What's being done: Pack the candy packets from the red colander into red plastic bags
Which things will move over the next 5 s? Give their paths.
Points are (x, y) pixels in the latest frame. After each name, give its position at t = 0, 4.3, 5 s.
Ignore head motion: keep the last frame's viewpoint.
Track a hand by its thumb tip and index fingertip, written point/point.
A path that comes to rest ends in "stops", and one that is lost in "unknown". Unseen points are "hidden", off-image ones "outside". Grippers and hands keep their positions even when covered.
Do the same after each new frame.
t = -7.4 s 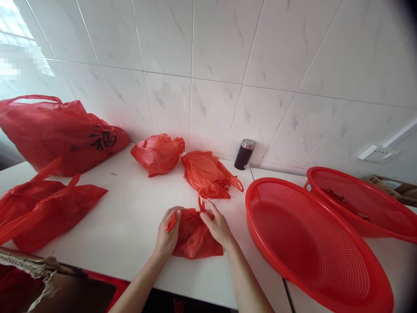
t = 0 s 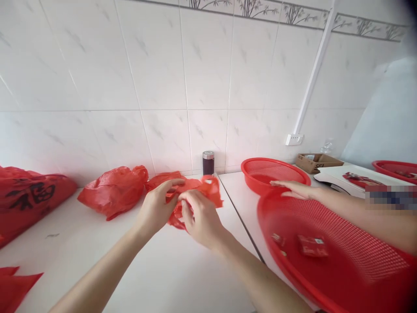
red plastic bag: (192, 195) (206, 223) (204, 225)
handful of red candy packets: (280, 243) (227, 173) (208, 231)
handful of red candy packets: (313, 246) (313, 246) (251, 203)
left hand: (176, 196)/(184, 184) (184, 221)/(188, 208) (187, 222)/(187, 208)
right hand: (185, 204)/(175, 201) (229, 177)/(230, 177) (298, 180)/(293, 180)

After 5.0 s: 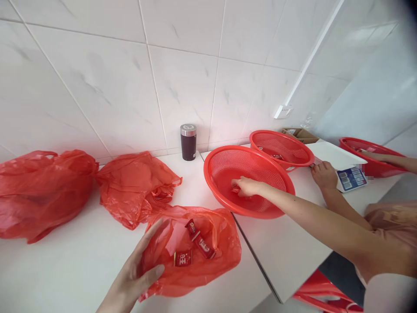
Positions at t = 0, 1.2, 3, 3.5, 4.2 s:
red plastic bag: (190, 250) (194, 255) outside (137, 297) (140, 246)
left hand: (163, 256)/(162, 222) (152, 277)/(151, 290) outside/(42, 228) (125, 210)/(131, 221) (129, 229)/(136, 231)

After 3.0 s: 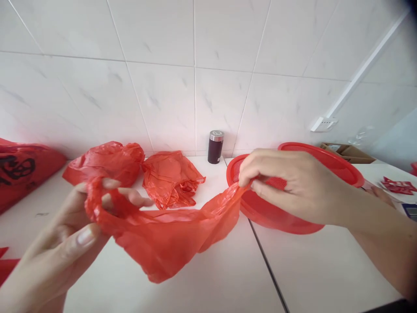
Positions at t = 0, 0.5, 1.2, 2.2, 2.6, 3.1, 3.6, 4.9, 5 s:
red plastic bag: hidden (169, 244) (167, 214) (174, 211) (174, 226) (184, 222) (185, 221) (55, 297) (39, 299)
left hand: (112, 219)/(129, 180) (169, 183)/(170, 194) (166, 201)/(171, 203) (123, 234)/(131, 237) (162, 201)/(166, 204) (162, 210)/(168, 206) (162, 210)/(165, 208) (79, 257)/(75, 259) unknown
right hand: (253, 181)/(239, 192) (172, 183)/(165, 177) (178, 177)/(170, 173) (200, 169)/(204, 181) (183, 201)/(188, 199) (202, 196)/(205, 198) (204, 196)/(206, 198) (206, 197)/(210, 194) (205, 197)/(209, 194)

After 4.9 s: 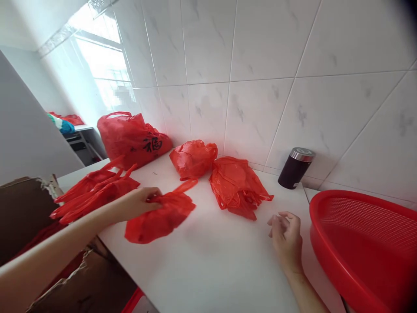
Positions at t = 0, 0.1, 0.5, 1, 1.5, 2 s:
red plastic bag: (160, 217) (154, 213) (135, 197) stops
red plastic bag: (236, 184) (236, 184) (236, 184) (233, 176) (232, 177) (234, 170)
right hand: (273, 216)/(278, 216) (271, 216)/(276, 217) (264, 217)/(260, 215) (250, 184)/(248, 176) (248, 189)/(247, 187) (257, 171)/(261, 158)

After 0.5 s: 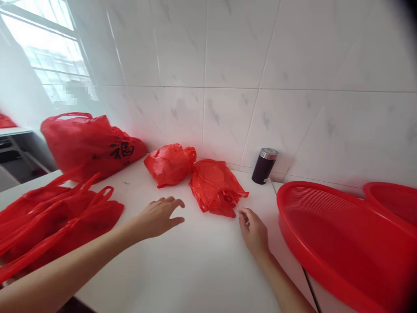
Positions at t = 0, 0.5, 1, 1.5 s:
red plastic bag: (215, 185) (213, 179) (213, 180) (214, 173)
left hand: (182, 215)/(184, 208) (218, 202)/(223, 196) (209, 196)/(216, 184) (199, 169)/(199, 162)
right hand: (243, 214)/(240, 213) (229, 185)/(227, 177) (228, 190)/(227, 187) (235, 171)/(237, 159)

